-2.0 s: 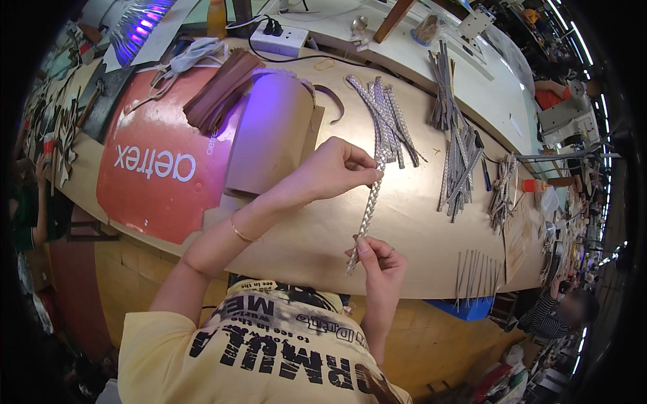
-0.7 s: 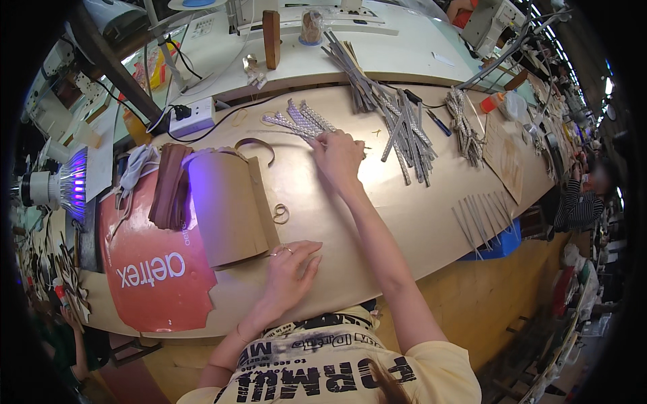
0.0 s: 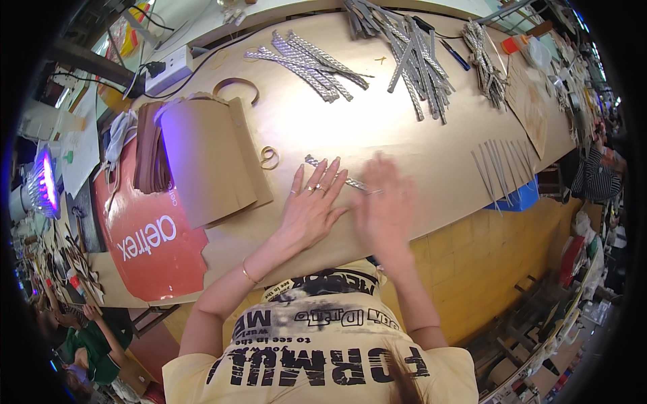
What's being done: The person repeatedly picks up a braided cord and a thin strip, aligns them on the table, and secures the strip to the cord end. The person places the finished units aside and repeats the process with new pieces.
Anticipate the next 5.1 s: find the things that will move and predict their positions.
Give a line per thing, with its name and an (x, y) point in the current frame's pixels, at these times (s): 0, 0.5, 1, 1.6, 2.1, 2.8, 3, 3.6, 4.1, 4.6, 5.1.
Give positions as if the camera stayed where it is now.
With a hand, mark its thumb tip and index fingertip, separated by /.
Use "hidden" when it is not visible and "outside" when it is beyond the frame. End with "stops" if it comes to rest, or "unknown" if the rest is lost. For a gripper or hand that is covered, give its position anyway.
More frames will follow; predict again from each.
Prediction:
silver braided cord: (342, 177) (351, 182) (356, 174) (355, 176) (363, 181) (357, 173) stops
thin gray strip: (483, 180) (483, 180) (483, 180) (483, 180) (481, 176) (458, 225) (387, 229) (358, 224) (352, 175) stops
left hand: (343, 208)/(342, 171) (332, 199)/(330, 166) (337, 188)/(340, 166) (332, 204)/(336, 168) (328, 202)/(330, 167) (336, 210)/(338, 179) (354, 222)/(355, 202) (338, 209)/(341, 198) (322, 197)/(314, 173) (323, 199)/(313, 173) (319, 192)/(311, 166)
right hand: (352, 197)/(373, 166) (378, 212)/(396, 191) (384, 188)/(387, 187) (371, 213)/(387, 189) (477, 177)/(481, 163) (457, 193)/(451, 189) (384, 216)/(380, 205) (345, 220)/(346, 210) (327, 165)/(333, 174) stops

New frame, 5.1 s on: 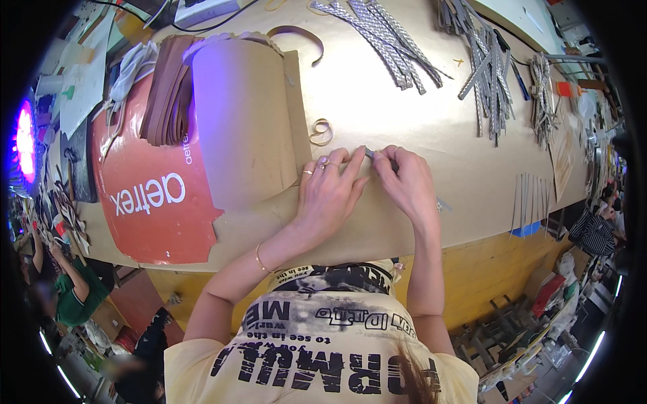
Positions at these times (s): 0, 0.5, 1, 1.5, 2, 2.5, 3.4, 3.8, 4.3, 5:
left hand: (361, 180)/(362, 150) (360, 175)/(360, 150) (356, 174)/(357, 149) (371, 190)/(376, 155) (374, 197)/(379, 154) (373, 198)/(386, 163) (383, 202)/(394, 169) (386, 206)/(397, 172) (397, 216)/(414, 185) (403, 233)/(413, 184)
right hand: (379, 154)/(380, 163) (389, 161)/(393, 173) (397, 165)/(399, 177) (394, 163)/(398, 174) (411, 180)/(414, 194) (411, 178)/(413, 191) (430, 201)/(430, 208) (430, 200)/(429, 207) (428, 198)/(428, 205) (434, 209)/(433, 212)

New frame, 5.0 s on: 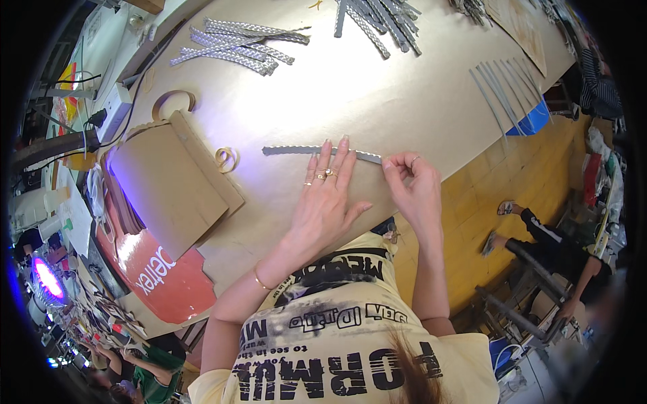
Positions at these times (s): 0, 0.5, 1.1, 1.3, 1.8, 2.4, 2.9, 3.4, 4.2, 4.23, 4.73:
silver braided cord: (323, 148) (323, 149) (323, 148) (323, 148) (326, 150) (326, 148) (322, 142) (329, 107) outside stops
thin gray strip: (323, 150) (323, 151) (323, 150) (323, 150) (326, 152) (326, 150) (322, 145) (329, 107) outside stops
left hand: (368, 202)/(349, 150) (372, 209)/(370, 162) unknown
right hand: (386, 161)/(390, 165) (386, 161)/(389, 164) (385, 162)/(388, 164) (385, 162)/(388, 164) (409, 172)/(412, 163) (379, 178)/(381, 158) (363, 164)/(375, 138) (358, 128)/(367, 124) (251, 49)/(255, 33) (246, 48)/(250, 33) (236, 46)/(239, 38)

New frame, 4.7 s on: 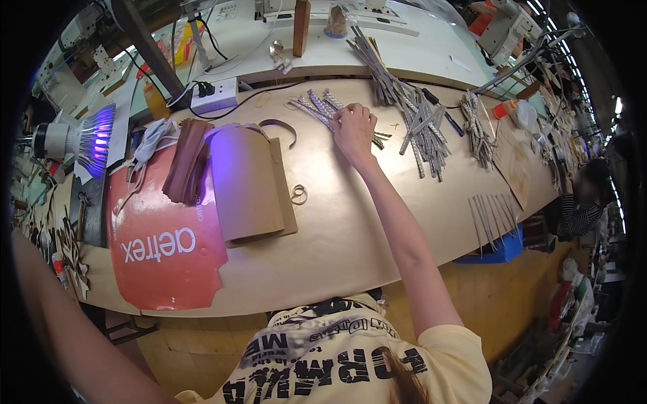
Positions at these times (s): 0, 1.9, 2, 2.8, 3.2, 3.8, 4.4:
thin gray strip: (475, 225) (475, 225) (475, 225) (468, 220) (472, 221) (380, 231) (370, 222)
left hand: (207, 263)/(220, 241) (352, 243)/(356, 211) (349, 242)/(354, 211) (341, 238)/(348, 214) (345, 240)/(352, 224) (353, 222)/(357, 210) (337, 225)/(336, 210)
right hand: (332, 122)/(337, 118) (354, 228)/(369, 205) (349, 232)/(365, 207) (462, 211)/(468, 215) (462, 205)/(466, 208) (370, 244)/(380, 234) (357, 220)/(358, 225)

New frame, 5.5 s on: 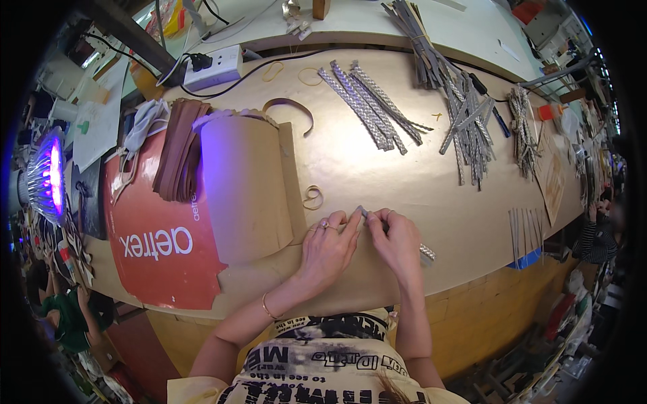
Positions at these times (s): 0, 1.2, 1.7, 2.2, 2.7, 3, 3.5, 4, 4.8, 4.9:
thin gray strip: (396, 236) (400, 235) (404, 237) (404, 236) (405, 237) (404, 237) (407, 237) stops
left hand: (355, 234)/(360, 212) (349, 234)/(358, 209) (347, 233)/(356, 208) (347, 233)/(355, 208) (348, 235)/(355, 208) (369, 254)/(378, 221) (368, 255)/(380, 226) (376, 258)/(394, 233) (390, 272)/(403, 241) (391, 273)/(405, 243)
right hand: (372, 214)/(373, 222) (402, 234)/(407, 245) (388, 224)/(394, 237) (388, 226)/(393, 238) (387, 226)/(393, 239) (390, 229)/(399, 238) (414, 243)/(415, 254) (412, 242)/(415, 251) (427, 254)/(424, 263) (427, 253)/(424, 263)

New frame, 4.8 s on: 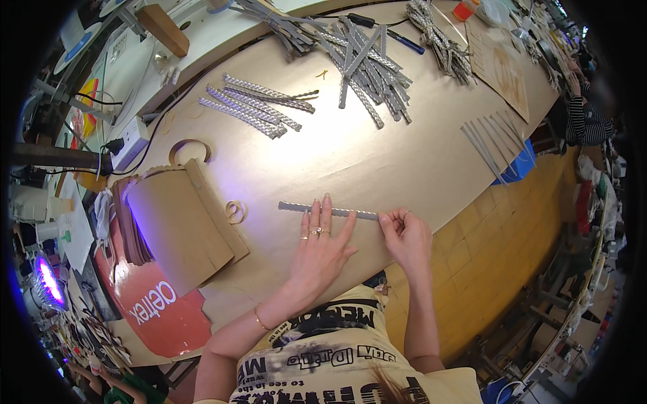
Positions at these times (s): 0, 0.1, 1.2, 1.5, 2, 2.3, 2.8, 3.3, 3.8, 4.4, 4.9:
left hand: (353, 248)/(352, 212) (355, 248)/(355, 212) (374, 253)/(375, 216) (372, 253)/(381, 223) (374, 253)/(381, 221) (375, 253)/(380, 222) (375, 254)/(379, 223) (375, 254)/(375, 220) (375, 252)/(370, 214) (376, 251)/(381, 216) (340, 241)/(319, 201)
right hand: (383, 214)/(388, 224) (383, 213)/(388, 224) (398, 223)/(404, 216) (391, 223)/(394, 216) (390, 218)/(394, 216) (390, 219)/(394, 217) (389, 217)/(394, 220) (389, 215)/(394, 218) (390, 214)/(395, 218) (407, 230)/(413, 210) (391, 237)/(388, 212)

